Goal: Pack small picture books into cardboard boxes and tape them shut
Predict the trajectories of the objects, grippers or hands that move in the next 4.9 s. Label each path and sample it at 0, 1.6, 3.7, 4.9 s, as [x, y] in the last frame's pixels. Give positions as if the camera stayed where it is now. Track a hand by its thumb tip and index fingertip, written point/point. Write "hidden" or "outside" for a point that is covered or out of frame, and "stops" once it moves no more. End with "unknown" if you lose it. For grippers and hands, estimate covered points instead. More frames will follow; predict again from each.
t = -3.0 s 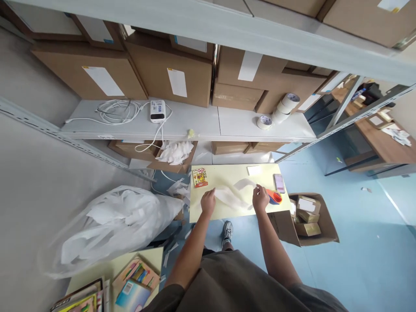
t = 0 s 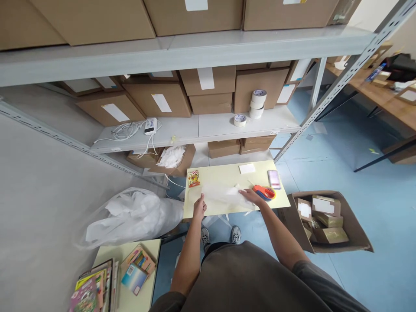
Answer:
small yellow and red picture book: [194, 179] [194, 179] [195, 193] [203, 197]
left hand: [204, 193]/[202, 202] [209, 198]/[211, 196] [189, 196]/[189, 194] [200, 203]/[198, 204]
right hand: [239, 191]/[240, 196] [243, 194]/[244, 191] [197, 195]/[200, 191] [204, 205]/[205, 197]

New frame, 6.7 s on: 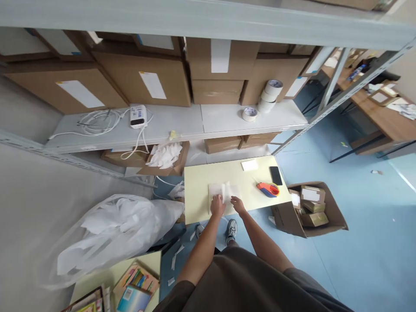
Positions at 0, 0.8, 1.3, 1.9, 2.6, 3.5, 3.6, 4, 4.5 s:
white foam wrapping sheet: [222, 195] [222, 194] [223, 194] [211, 193] [190, 179] [197, 180] stops
left hand: [223, 204]/[220, 198] [216, 204]/[213, 204] [230, 202]/[227, 196] [211, 198]/[208, 194] [193, 187]/[194, 180] [268, 176]/[267, 169] [266, 177]/[265, 169] [261, 178]/[259, 171] [249, 181]/[245, 173]

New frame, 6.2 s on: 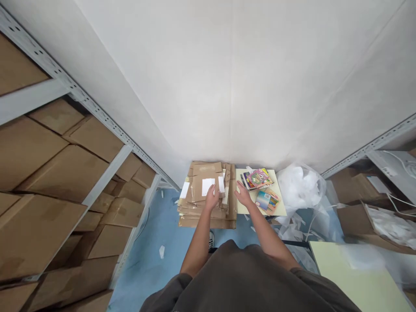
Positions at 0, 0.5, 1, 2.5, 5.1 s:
small cardboard box with white labels: [208, 182] [202, 183] [199, 178] outside outside
left hand: [220, 191]/[217, 184] [197, 192]/[194, 187] [188, 186]/[189, 182] [351, 260]/[360, 253] outside/[405, 305]

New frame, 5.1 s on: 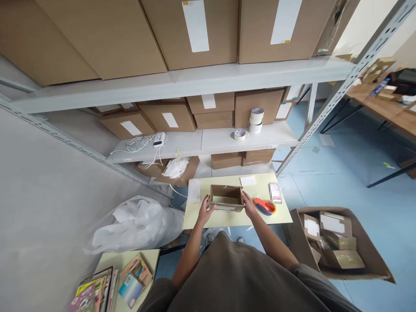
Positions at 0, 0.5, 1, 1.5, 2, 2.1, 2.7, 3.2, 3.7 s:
small cardboard box with white labels: [226, 198] [225, 198] [224, 198] [223, 199] [221, 202] [220, 204] [220, 200] [228, 202] [231, 201]
left hand: [216, 205]/[210, 196] [216, 207]/[214, 200] [213, 200]/[204, 191] [213, 199]/[214, 193] [209, 201]/[212, 196] [208, 203]/[210, 197] [214, 203]/[212, 194] [222, 204]/[220, 195] [223, 202]/[221, 195]

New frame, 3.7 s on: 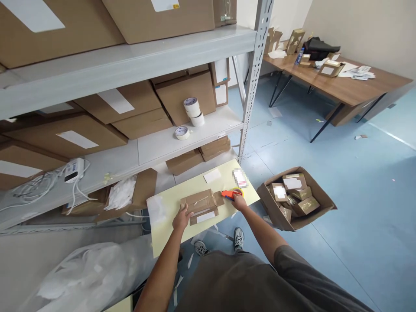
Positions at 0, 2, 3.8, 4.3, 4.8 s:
orange and blue tape dispenser: [231, 194] [202, 202] stops
right hand: [233, 203]/[231, 196] [198, 209]/[200, 203] [198, 203]/[206, 199] stops

